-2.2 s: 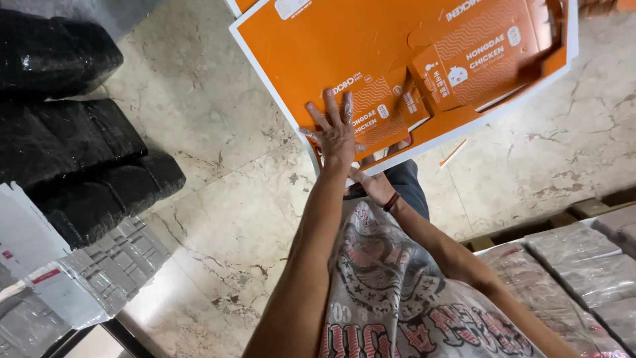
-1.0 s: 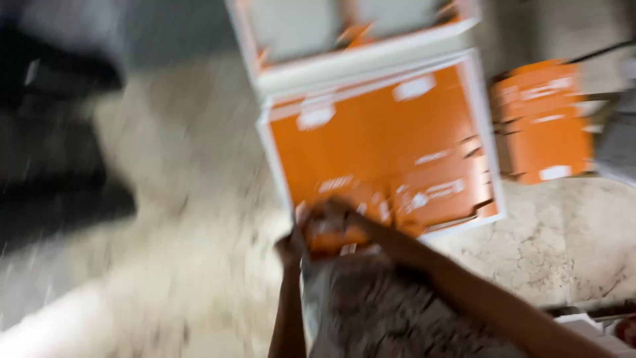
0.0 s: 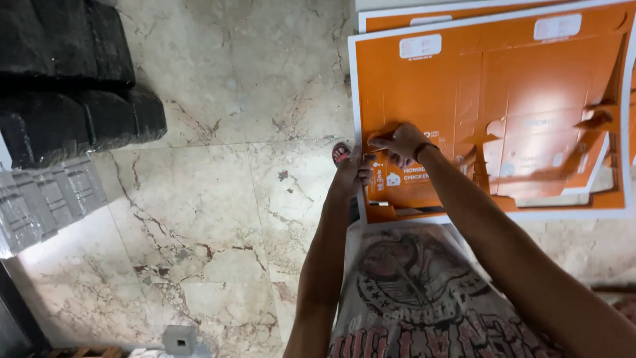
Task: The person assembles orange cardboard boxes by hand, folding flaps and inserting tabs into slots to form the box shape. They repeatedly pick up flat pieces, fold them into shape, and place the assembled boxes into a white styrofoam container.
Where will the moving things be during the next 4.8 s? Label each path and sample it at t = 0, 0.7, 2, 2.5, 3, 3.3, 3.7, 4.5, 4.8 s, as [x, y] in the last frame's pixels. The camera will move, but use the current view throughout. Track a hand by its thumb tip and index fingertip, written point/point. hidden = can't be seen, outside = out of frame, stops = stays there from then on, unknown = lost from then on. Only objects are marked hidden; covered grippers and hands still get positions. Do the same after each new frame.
bunch of flat orange box blanks: [422, 121] [418, 119] [402, 121] [403, 120] [406, 119] [409, 120] [413, 122] [421, 122] [423, 121]
bunch of flat orange box blanks: [547, 111] [544, 111] [539, 107] [539, 107] [539, 107] [536, 109] [541, 109] [554, 105] [534, 109]
left hand: [356, 143]/[376, 157] [368, 125]/[379, 151] [462, 124]/[433, 89] [447, 129]/[431, 83] [465, 129]/[435, 82] [479, 145]/[451, 142] [483, 143]/[467, 150] [474, 132]/[498, 148] [510, 131]/[523, 159]
right hand: [366, 146]/[390, 157] [367, 148]/[377, 142] [478, 145]/[470, 162] [490, 139]/[480, 157] [504, 142]/[494, 165] [481, 150]/[473, 163] [489, 175]/[486, 184] [495, 131]/[512, 151] [491, 141]/[497, 155]

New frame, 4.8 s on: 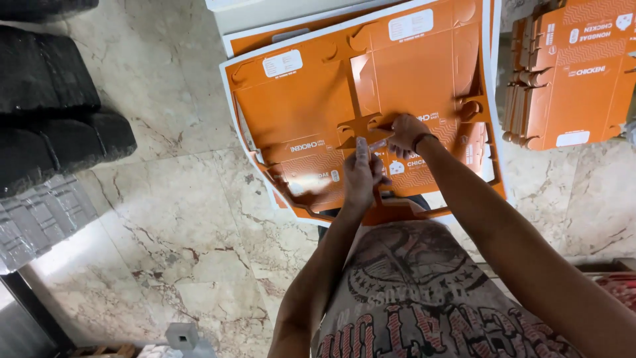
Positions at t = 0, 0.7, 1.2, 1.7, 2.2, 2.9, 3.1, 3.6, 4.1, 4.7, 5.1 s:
orange die-cut cardboard sheets with white border: [362, 111] [360, 110] [364, 152] [554, 188] [344, 135] [339, 119] [356, 100] [355, 96] [348, 94] [352, 94] [353, 89]
bunch of flat orange box blanks: [300, 131] [303, 131] [305, 162] [397, 222] [422, 145] [408, 118] [425, 97] stops
bunch of flat orange box blanks: [417, 104] [424, 107] [426, 147] [584, 202] [279, 125] [285, 123] [298, 117] [305, 115] stops
left hand: [359, 138]/[378, 163] [361, 48]/[352, 12] [379, 102]/[368, 79] [372, 219]/[336, 206] [310, 196]/[318, 198] [267, 206]/[242, 205] [283, 201]/[250, 193] [461, 159]/[443, 117] [454, 149]/[444, 110] [451, 165]/[450, 112] [444, 162]/[453, 107]
right hand: [385, 140]/[393, 152] [411, 194]/[407, 201] [381, 208]/[375, 208] [521, 262]/[514, 250] [345, 72]/[358, 12] [443, 184]/[448, 184] [471, 167]/[471, 164] [462, 166]/[474, 166] [453, 162]/[463, 153] [463, 161]/[472, 159] [450, 189]/[459, 174]

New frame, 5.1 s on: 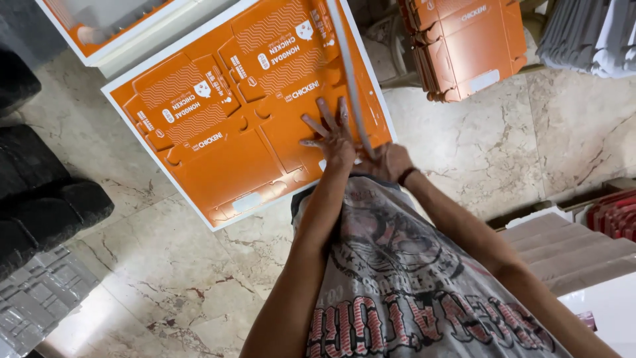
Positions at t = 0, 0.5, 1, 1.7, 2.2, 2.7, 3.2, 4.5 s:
orange die-cut cardboard sheets with white border: [248, 107] [251, 116] [264, 116] [260, 114] [252, 120] [270, 119] stops
left hand: [354, 149]/[338, 99] [338, 155]/[342, 118] [339, 153]/[346, 152] [347, 184]/[348, 159] [343, 193]/[339, 186] [335, 196]/[339, 166] [314, 173]/[335, 159] [323, 157]/[336, 149]
right hand: [367, 173]/[375, 156] [377, 145]/[384, 157] [329, 166]/[330, 185] [386, 147]/[401, 139] [334, 211]/[341, 190] [327, 183]/[319, 192] [319, 177]/[318, 199] [307, 188]/[308, 208]

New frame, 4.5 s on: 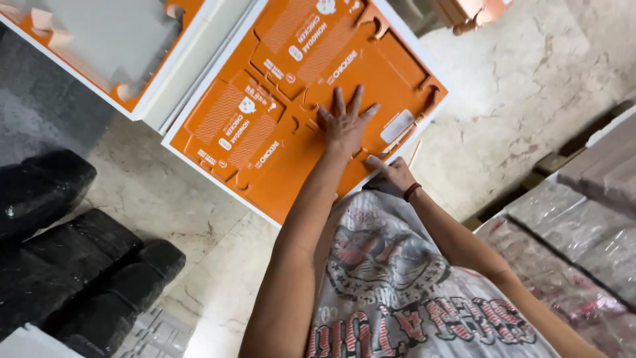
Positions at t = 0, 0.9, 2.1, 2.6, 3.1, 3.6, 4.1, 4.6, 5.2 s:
orange die-cut cardboard sheets with white border: [303, 107] [296, 104] [292, 108] [293, 104] [293, 104] [293, 104] [299, 110] [301, 122] [305, 110]
bunch of flat orange box blanks: [350, 72] [347, 59] outside outside outside outside stops
left hand: [370, 118]/[382, 103] [450, 125]/[423, 130] [442, 102]/[423, 86] [422, 159]/[401, 156] [414, 219]/[399, 227] [320, 222]/[316, 242] [302, 227]/[305, 229] [296, 246]/[273, 248] [344, 163]/[298, 158]
right hand: [366, 154]/[372, 176] [421, 95]/[428, 84] outside outside outside [499, 16]/[492, 29] [376, 156]/[377, 170] [354, 175]/[354, 169] [368, 175]/[363, 165]

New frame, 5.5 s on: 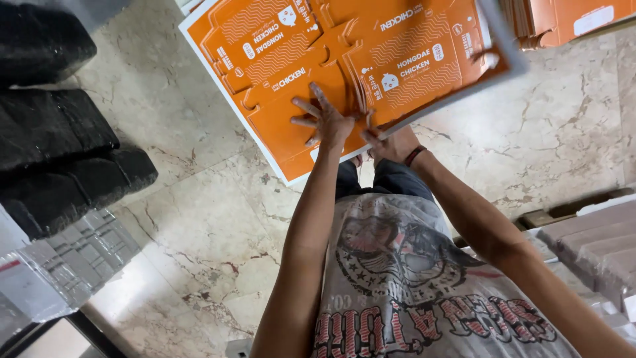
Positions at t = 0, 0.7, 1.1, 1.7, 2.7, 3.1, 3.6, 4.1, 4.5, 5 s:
orange die-cut cardboard sheets with white border: [338, 52] [337, 43] [338, 42] [337, 40] [333, 75] [331, 74] [333, 74] [329, 42] [343, 28] [340, 28]
left hand: [356, 114]/[312, 86] [356, 134]/[343, 84] [355, 135]/[342, 84] [334, 135]/[339, 96] [296, 162]/[322, 125] [296, 160]/[324, 126] [289, 148]/[323, 127] [260, 123]/[234, 89] [260, 117]/[235, 86] [257, 115]/[237, 84]
right hand: [372, 135]/[365, 123] [360, 134]/[367, 136] [361, 136]/[368, 142] [364, 135]/[371, 138] [295, 172]/[300, 174] [289, 171]/[290, 173] [287, 172]/[285, 180] [342, 176]/[340, 170] outside outside

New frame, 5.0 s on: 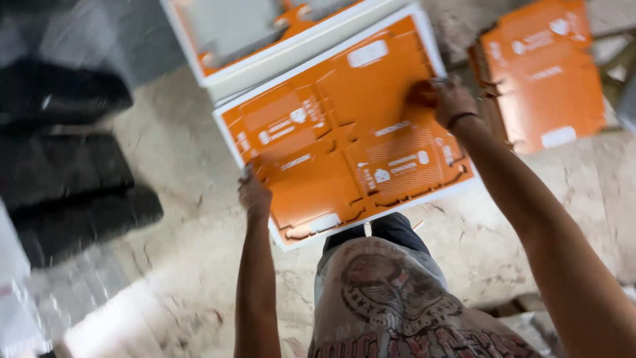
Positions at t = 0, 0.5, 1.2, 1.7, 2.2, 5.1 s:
orange die-cut cardboard sheets with white border: [338, 134] [335, 145] [342, 142] [345, 141] [350, 145] outside
left hand: [261, 192]/[249, 165] [260, 194]/[245, 167] [259, 190]/[247, 167] [266, 181]/[246, 172] [254, 191]/[239, 175] outside
right hand: [438, 103]/[427, 86] [434, 110]/[426, 86] [445, 108]/[432, 82] [436, 107]/[437, 86] [457, 104]/[455, 80] unknown

